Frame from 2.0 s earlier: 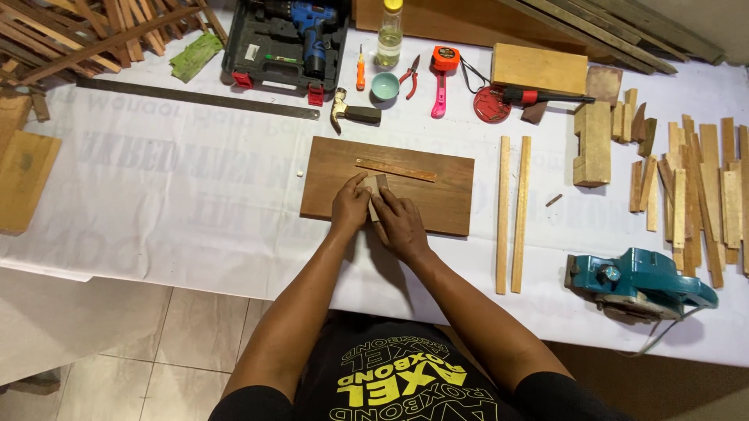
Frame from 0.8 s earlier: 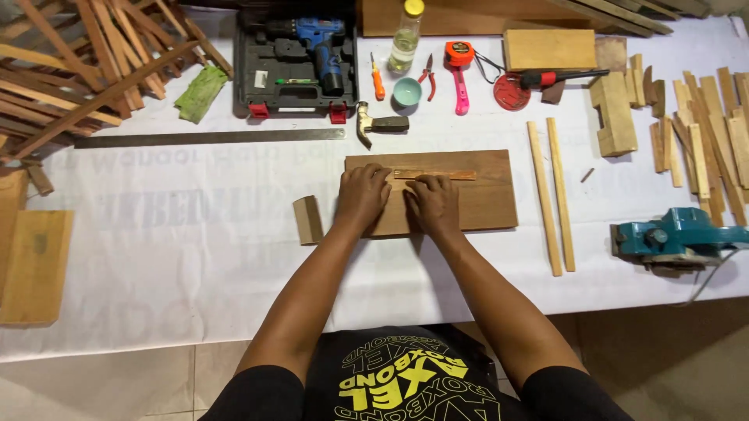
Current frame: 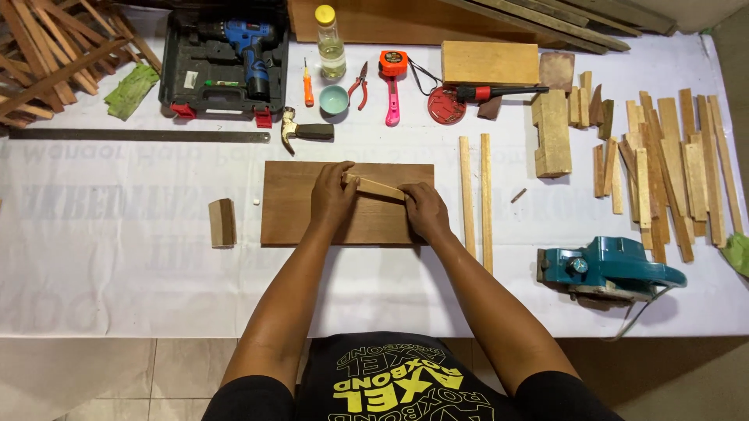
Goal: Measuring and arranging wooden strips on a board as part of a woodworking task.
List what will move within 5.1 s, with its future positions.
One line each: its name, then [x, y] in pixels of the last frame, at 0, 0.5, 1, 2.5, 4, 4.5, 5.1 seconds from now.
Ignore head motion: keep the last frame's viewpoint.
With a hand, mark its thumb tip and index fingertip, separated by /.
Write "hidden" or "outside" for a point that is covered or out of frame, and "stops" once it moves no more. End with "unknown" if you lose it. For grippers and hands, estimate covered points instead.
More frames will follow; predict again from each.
short thin wooden strip: [377, 188] [470, 194] [485, 201] [463, 212] stops
long pinkish wooden strip: hidden hidden hidden hidden [676, 149] [722, 123] [717, 170]
left hand: [357, 179]/[351, 165] [468, 203]/[462, 163] [492, 222]/[491, 194] [700, 216]/[694, 186] [691, 153]/[679, 146] [730, 134]/[714, 123] [634, 183]/[636, 166]
right hand: [406, 196]/[402, 187] [483, 213]/[484, 207] [495, 218]/[497, 211] [721, 216]/[742, 195] [682, 174]/[674, 159] [737, 158]/[738, 144] [652, 186]/[658, 174]

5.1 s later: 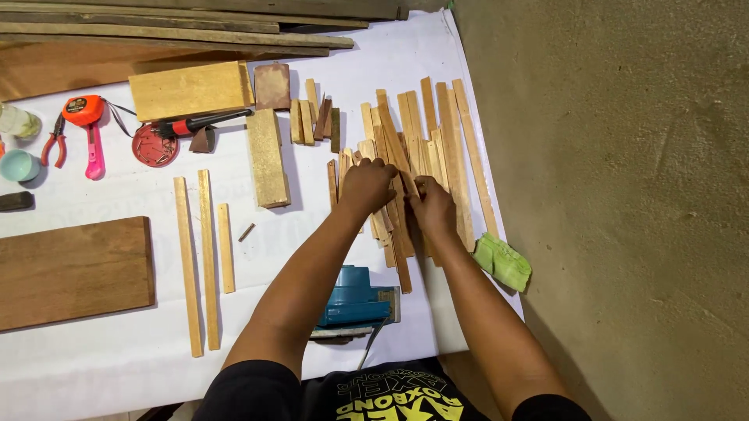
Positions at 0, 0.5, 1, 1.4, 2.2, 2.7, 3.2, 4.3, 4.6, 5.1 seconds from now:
long tan wooden strip: hidden hidden [396, 165] [403, 164] [421, 132] [401, 167] hidden hidden hidden hidden
long light wooden strip: hidden hidden hidden hidden hidden hidden [390, 183] [417, 156] [395, 189] [391, 210]
left hand: [390, 194]/[391, 175] [385, 203]/[386, 179] [385, 197]/[388, 181] [397, 187]/[395, 172] [414, 156]/[422, 142] [399, 182]/[391, 164] [372, 188]/[376, 181] [410, 159]/[410, 148] [391, 183]/[380, 159] [401, 189]/[399, 168]
right hand: [413, 194]/[419, 180] [393, 210]/[410, 205] [400, 202]/[410, 199] [409, 199]/[415, 192] [429, 185]/[427, 173] [408, 203]/[413, 191] [391, 217]/[402, 207] [423, 180]/[422, 169] [404, 200]/[406, 187] [423, 203]/[426, 188]

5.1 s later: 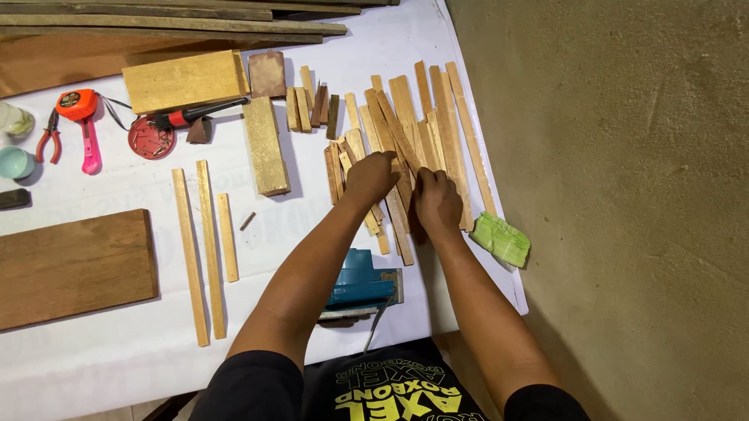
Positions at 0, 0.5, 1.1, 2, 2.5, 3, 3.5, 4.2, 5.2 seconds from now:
long pale wooden strip: hidden [417, 141] [416, 149] [405, 180] [347, 150] [183, 202] [91, 248] outside outside
left hand: [396, 174]/[393, 153] [419, 143]/[416, 133] [411, 147]/[410, 140] [401, 171]/[390, 152] [355, 151]/[353, 133] [217, 188]/[221, 165] [139, 228]/[138, 207] outside outside
right hand: [418, 187]/[420, 172] [428, 175]/[422, 163] [423, 184]/[423, 169] [410, 195]/[413, 179] [359, 188]/[367, 157] [220, 236]/[230, 200] [139, 274]/[150, 236] outside outside

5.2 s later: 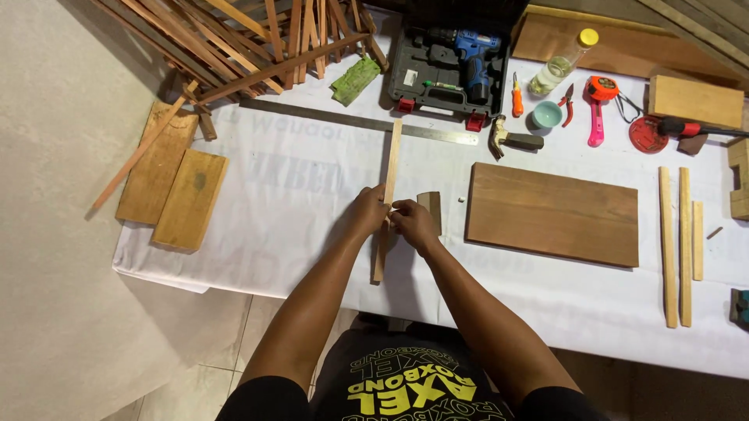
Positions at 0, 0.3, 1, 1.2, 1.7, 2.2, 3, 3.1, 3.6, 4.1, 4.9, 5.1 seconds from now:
long pale wooden strip: [387, 201] [385, 202] [379, 230] [379, 230] [379, 230] [379, 230] hidden hidden hidden hidden hidden hidden
left hand: [387, 206]/[385, 184] [385, 207]/[381, 186] [464, 207]/[462, 184] [521, 216]/[520, 192] [650, 247]/[664, 223] outside outside outside outside outside outside outside
right hand: [391, 212]/[392, 206] [389, 213]/[390, 210] [471, 215]/[477, 199] [534, 223]/[541, 207] [660, 253]/[669, 240] outside outside outside outside outside outside outside

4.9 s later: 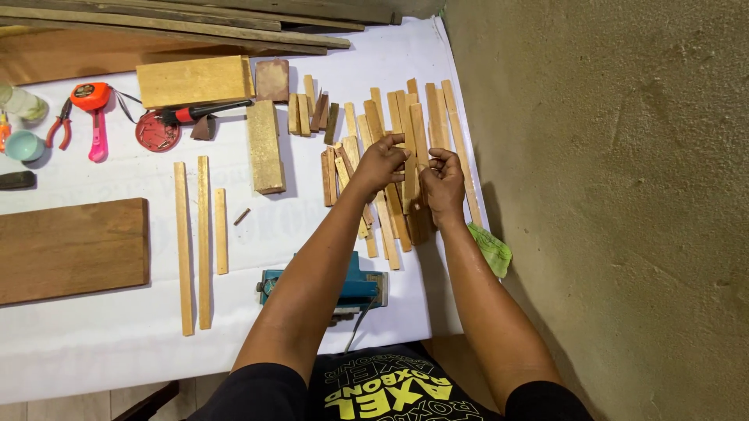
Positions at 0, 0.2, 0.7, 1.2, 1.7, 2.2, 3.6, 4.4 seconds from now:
short tan wooden slat: [419, 152] [411, 152] [412, 171] [421, 152] [429, 145] [384, 183] hidden hidden
left hand: [409, 152]/[406, 140] [408, 155]/[406, 142] [412, 171]/[409, 160] [429, 148]/[415, 138] [420, 140]/[422, 134] [385, 177]/[370, 160] [410, 147]/[404, 138] [398, 161]/[393, 150]
right hand: [419, 167]/[428, 153] [420, 167]/[428, 152] [423, 174]/[424, 166] [433, 161]/[427, 157] [436, 156]/[432, 151] [394, 186]/[395, 180] [422, 167]/[425, 161] [409, 182]/[414, 179]

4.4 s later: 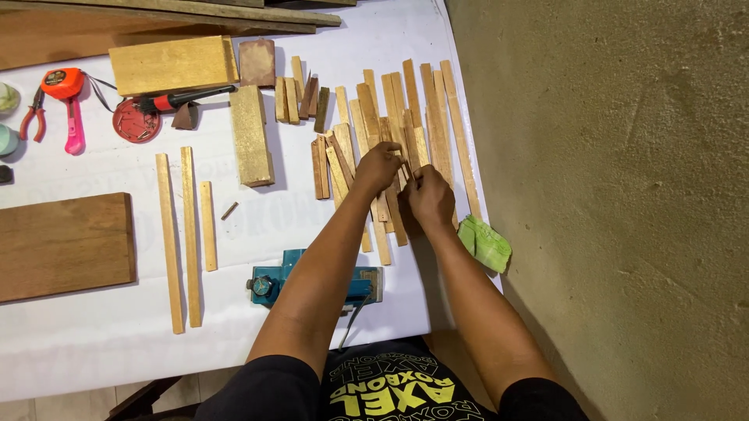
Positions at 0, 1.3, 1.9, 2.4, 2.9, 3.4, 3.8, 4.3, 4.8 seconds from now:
short yellowish wooden strip: [412, 152] [394, 137] [286, 171] [232, 179] [141, 205] [62, 246] [15, 264] outside outside
left hand: [401, 159]/[396, 147] [393, 148]/[387, 139] [279, 174]/[287, 162] [226, 182]/[236, 168] [133, 212]/[148, 194] [48, 252]/[58, 235] [1, 275]/[6, 257] outside outside
right hand: [412, 181]/[418, 178] [387, 180]/[396, 172] [289, 198]/[295, 189] [238, 207]/[244, 197] [144, 226]/[149, 214] [69, 259]/[80, 245] [24, 275]/[33, 255] outside outside

